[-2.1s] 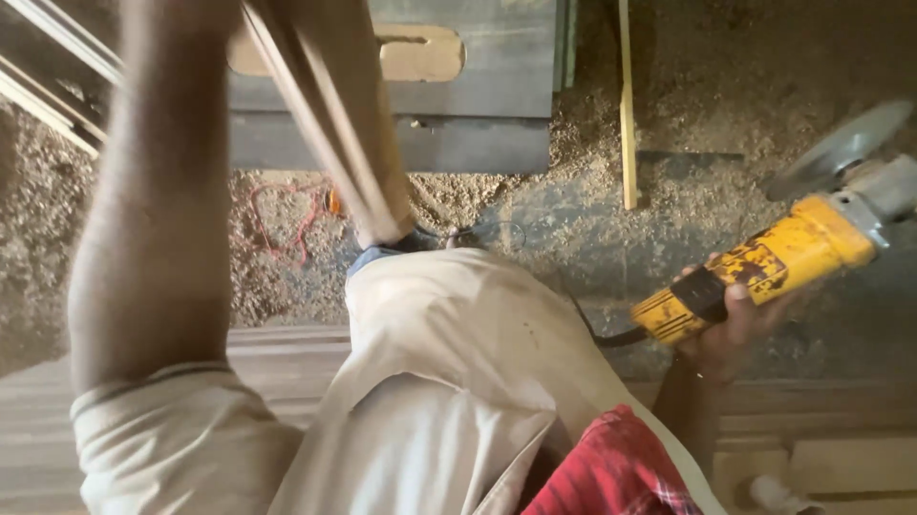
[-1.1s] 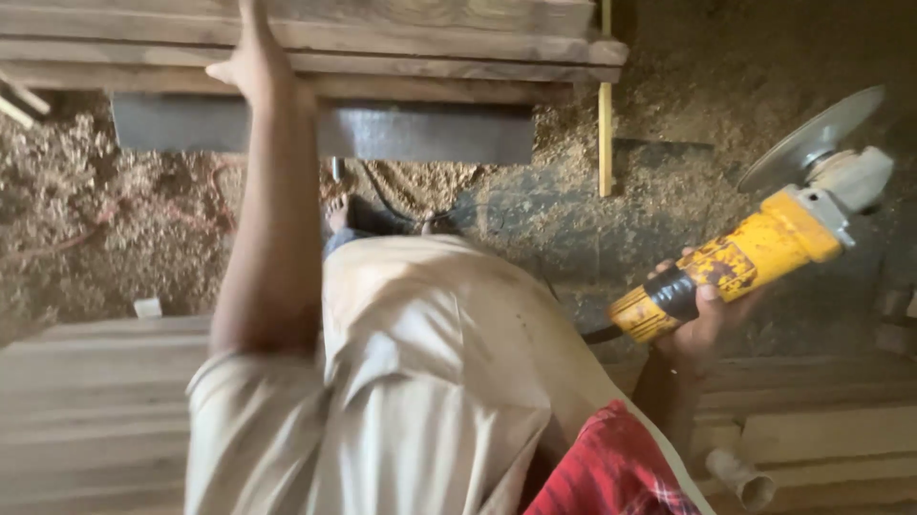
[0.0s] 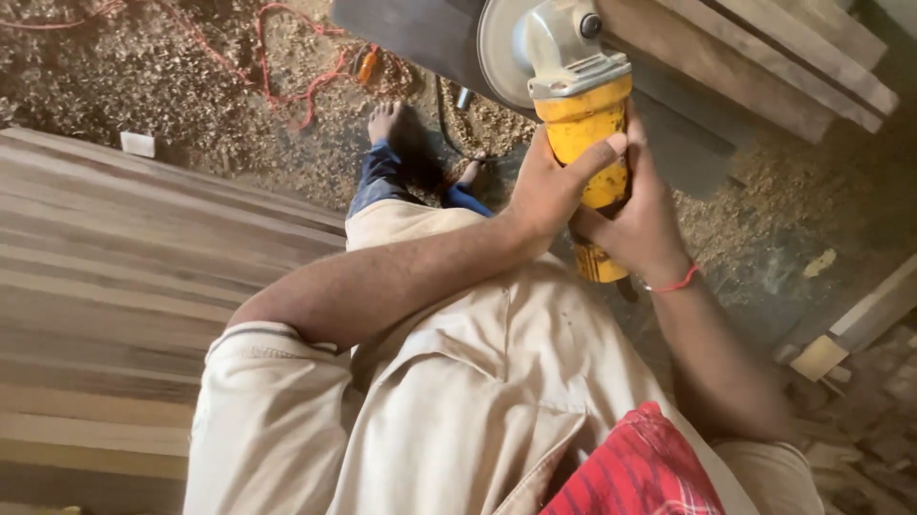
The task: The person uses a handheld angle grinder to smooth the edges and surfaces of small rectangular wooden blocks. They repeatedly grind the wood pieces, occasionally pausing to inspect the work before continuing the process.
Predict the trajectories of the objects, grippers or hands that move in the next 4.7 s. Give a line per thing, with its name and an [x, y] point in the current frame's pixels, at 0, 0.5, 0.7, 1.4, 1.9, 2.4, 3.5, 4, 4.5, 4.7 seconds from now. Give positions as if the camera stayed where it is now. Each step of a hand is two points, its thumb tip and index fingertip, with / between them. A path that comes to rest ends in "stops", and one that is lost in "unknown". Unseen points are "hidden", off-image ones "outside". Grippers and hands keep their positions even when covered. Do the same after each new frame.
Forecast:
yellow angle grinder: [583, 126] [328, 18] [299, 4] [669, 163] [828, 215] [716, 180] [478, 72] [712, 198] [816, 231] [769, 227]
left hand: [617, 145]/[607, 120] [358, 33]/[359, 11] [321, 21]/outside [692, 188]/[673, 155] [853, 243]/[808, 208] [737, 207]/[712, 172] [507, 109]/[509, 89] [732, 226]/[710, 196] [837, 263]/[800, 221] [793, 254]/[764, 209]
right hand: [563, 205]/[629, 97] [369, 125]/outside [327, 113]/outside [632, 223]/[725, 148] [768, 253]/[863, 214] [675, 234]/[763, 172] [478, 174]/[546, 63] [664, 253]/[767, 186] [749, 264]/[847, 228] [714, 266]/[806, 219]

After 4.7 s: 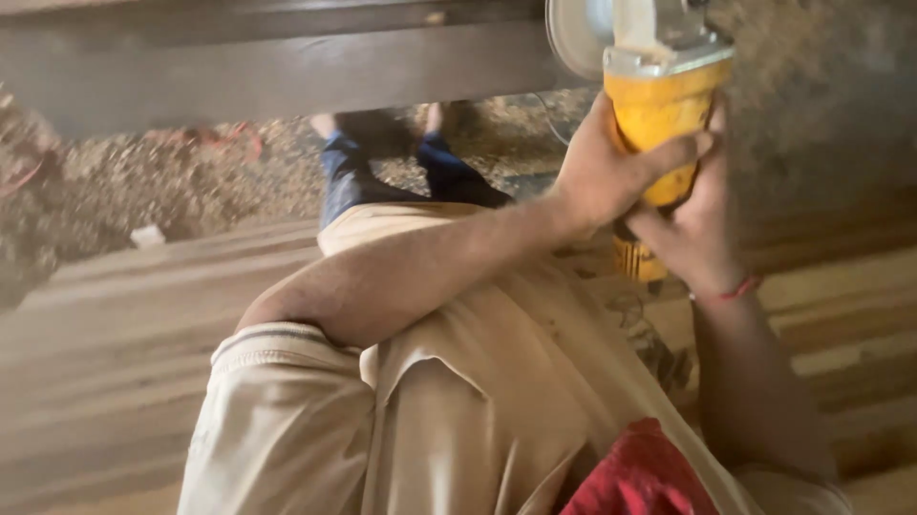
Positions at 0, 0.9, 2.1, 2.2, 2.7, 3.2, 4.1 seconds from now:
yellow angle grinder: [663, 114] outside [760, 91] [797, 84] [678, 101] [361, 153] outside
left hand: [700, 144]/[662, 83] [57, 218]/[77, 170] [793, 132]/[749, 84] [833, 128]/[785, 76] [712, 143]/[677, 92] [398, 177]/[387, 129] [40, 221]/[52, 174]
right hand: [612, 189]/[702, 92] [126, 287]/[36, 152] [747, 179]/[814, 82] [777, 172]/[848, 76] [668, 192]/[724, 103] [396, 228]/[394, 118] [115, 269]/outside

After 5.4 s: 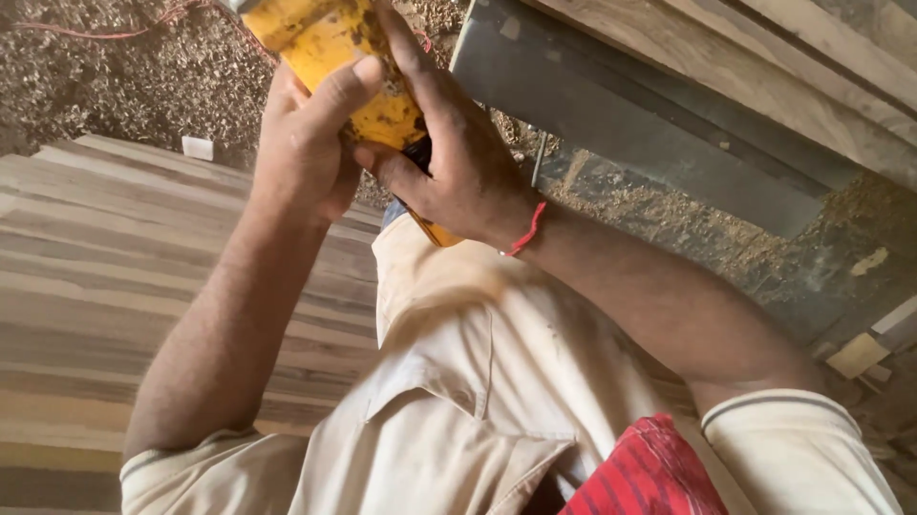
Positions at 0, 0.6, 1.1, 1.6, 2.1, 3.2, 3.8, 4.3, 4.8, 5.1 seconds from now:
yellow angle grinder: [327, 43] [708, 177] outside outside [822, 246] [831, 254] [493, 119] [379, 107] [505, 125] [642, 183]
left hand: [376, 59]/[379, 17] [733, 219]/[721, 181] outside outside [842, 288]/[838, 251] [856, 290]/[841, 237] [533, 157]/[525, 110] [423, 147]/[418, 97] [550, 161]/[540, 114] [678, 222]/[667, 173]
right hand: [372, 156]/[405, 18] [680, 255]/[764, 174] [910, 335]/outside [880, 336]/outside [786, 317]/[880, 259] [800, 314]/[887, 253] [508, 216]/[550, 96] [407, 224]/[434, 83] [503, 232]/[572, 106] [605, 270]/[707, 168]

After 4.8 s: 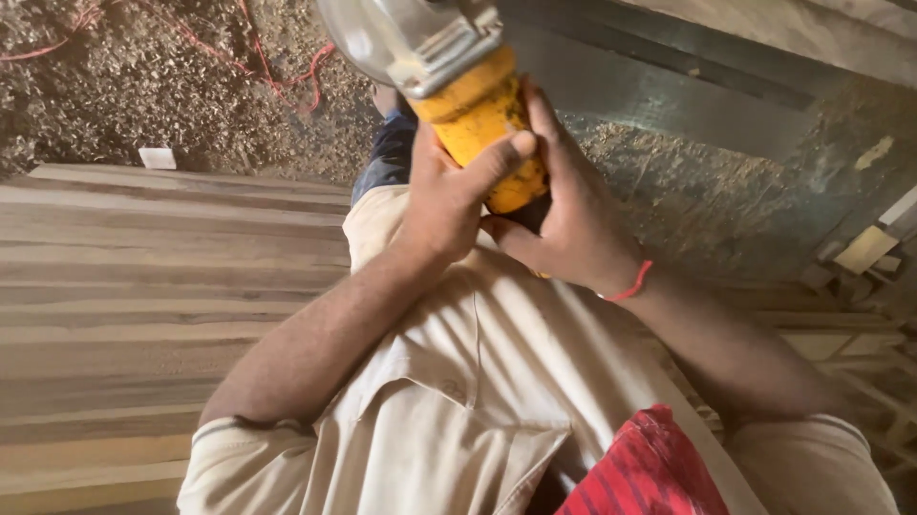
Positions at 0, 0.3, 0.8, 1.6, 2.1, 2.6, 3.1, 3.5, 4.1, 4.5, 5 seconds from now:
yellow angle grinder: [470, 112] [622, 146] [793, 177] outside outside [828, 198] [557, 145] [398, 112] [830, 197] outside [904, 224]
left hand: [523, 143]/[505, 93] [665, 181]/[647, 131] [830, 214]/[817, 171] outside outside [855, 238]/[844, 187] [605, 181]/[588, 127] [455, 151]/[447, 105] [868, 240]/[857, 197] outside outside/[891, 201]
right hand: [488, 220]/[536, 81] [598, 241]/[687, 121] [746, 260]/[856, 163] [863, 268]/outside [901, 263]/outside [772, 272]/[882, 193] [557, 243]/[622, 123] [444, 225]/[486, 96] [771, 277]/[891, 193] [873, 268]/outside [836, 287]/outside

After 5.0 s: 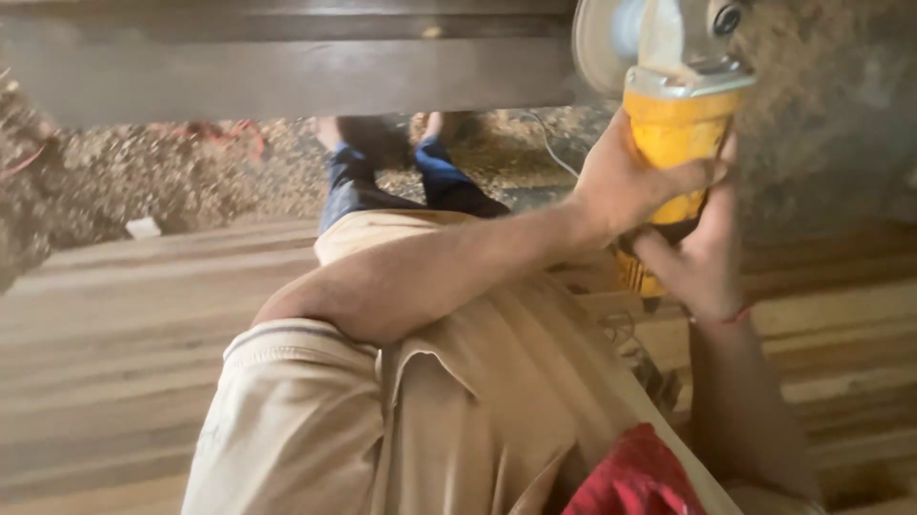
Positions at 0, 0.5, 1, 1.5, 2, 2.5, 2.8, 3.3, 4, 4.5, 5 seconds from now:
yellow angle grinder: [676, 132] [265, 160] outside [389, 149] [657, 144] [761, 143] [620, 157] [615, 154] [619, 154] [371, 160] [40, 176]
left hand: [711, 172]/[675, 108] [313, 195]/[303, 144] [27, 180]/[40, 129] [431, 188]/[426, 141] [702, 189]/[681, 135] [798, 190]/[746, 124] [649, 198]/[646, 145] [650, 195]/[648, 144] [654, 195]/[623, 127] [410, 192]/[400, 140] [96, 199]/[102, 150]
right hand: [626, 222]/[709, 130] [315, 262]/[306, 132] [117, 251]/outside [399, 253]/[430, 124] [621, 233]/[709, 130] [690, 222]/[810, 143] [587, 244]/[650, 156] [592, 249]/[661, 158] [582, 247]/[657, 143] [389, 257]/[414, 125] [159, 264]/[47, 142]

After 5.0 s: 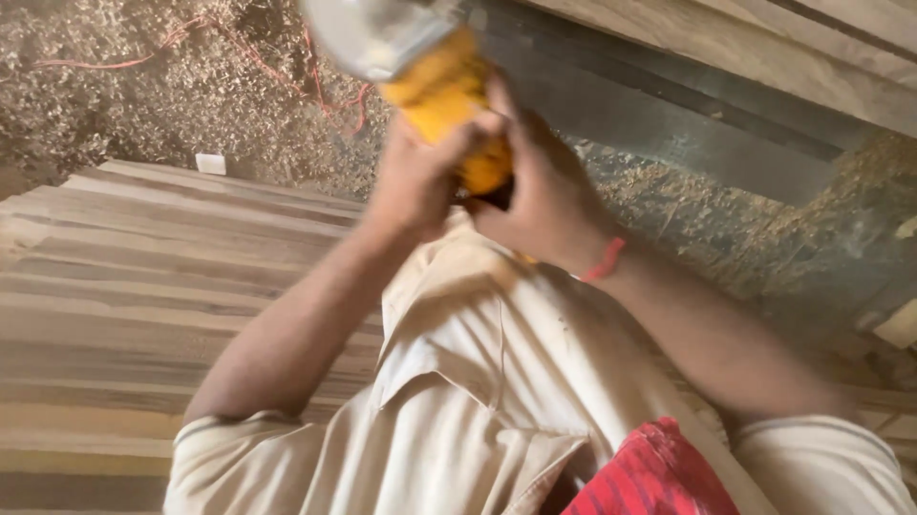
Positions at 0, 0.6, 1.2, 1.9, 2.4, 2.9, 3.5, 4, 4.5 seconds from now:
yellow angle grinder: [434, 89] [549, 108] outside [317, 295] [205, 394] [150, 386] [122, 386] [142, 393] [156, 383]
long wooden beam piece: [745, 43] [745, 43] [745, 43] [745, 43] [280, 37] [259, 87] [190, 163] [287, 247] [254, 265]
left hand: [484, 123]/[477, 81] [600, 152]/[590, 102] outside [389, 318]/[368, 266] [248, 387]/[215, 349] [207, 374]/[172, 328] [183, 376]/[149, 325] [191, 381]/[149, 325] [207, 377]/[177, 324]
right hand: [467, 200]/[497, 60] [560, 219]/[633, 91] [855, 286]/outside [653, 196]/[706, 92] [525, 168]/[562, 119] [495, 175]/[450, 156] [480, 158]/[364, 176] [699, 211]/[404, 243] [596, 208]/[378, 246]

